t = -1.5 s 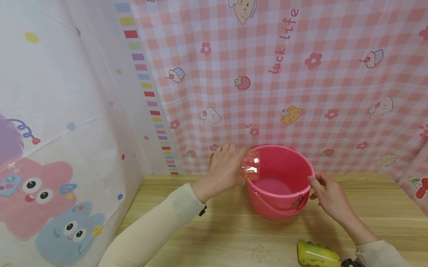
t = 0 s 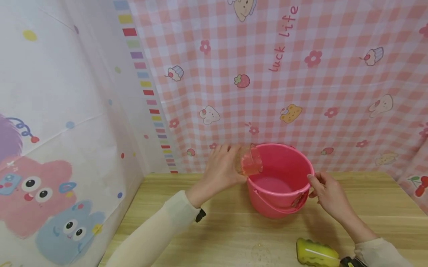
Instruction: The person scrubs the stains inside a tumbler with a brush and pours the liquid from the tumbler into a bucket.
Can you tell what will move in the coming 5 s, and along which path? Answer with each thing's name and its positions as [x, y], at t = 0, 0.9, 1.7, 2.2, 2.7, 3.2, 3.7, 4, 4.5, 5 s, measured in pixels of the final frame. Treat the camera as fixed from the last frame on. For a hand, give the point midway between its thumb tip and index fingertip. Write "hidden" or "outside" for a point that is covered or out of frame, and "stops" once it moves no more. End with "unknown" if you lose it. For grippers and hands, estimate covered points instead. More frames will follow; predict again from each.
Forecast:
clear amber tumbler: [245, 161] [240, 163] [236, 178] [237, 189] [241, 201] [248, 214] [254, 224] [258, 230] [262, 237] [263, 239]
left hand: [244, 161] [239, 164] [240, 175] [243, 187] [245, 200] [251, 211] [257, 222] [261, 228] [266, 235] [266, 237]

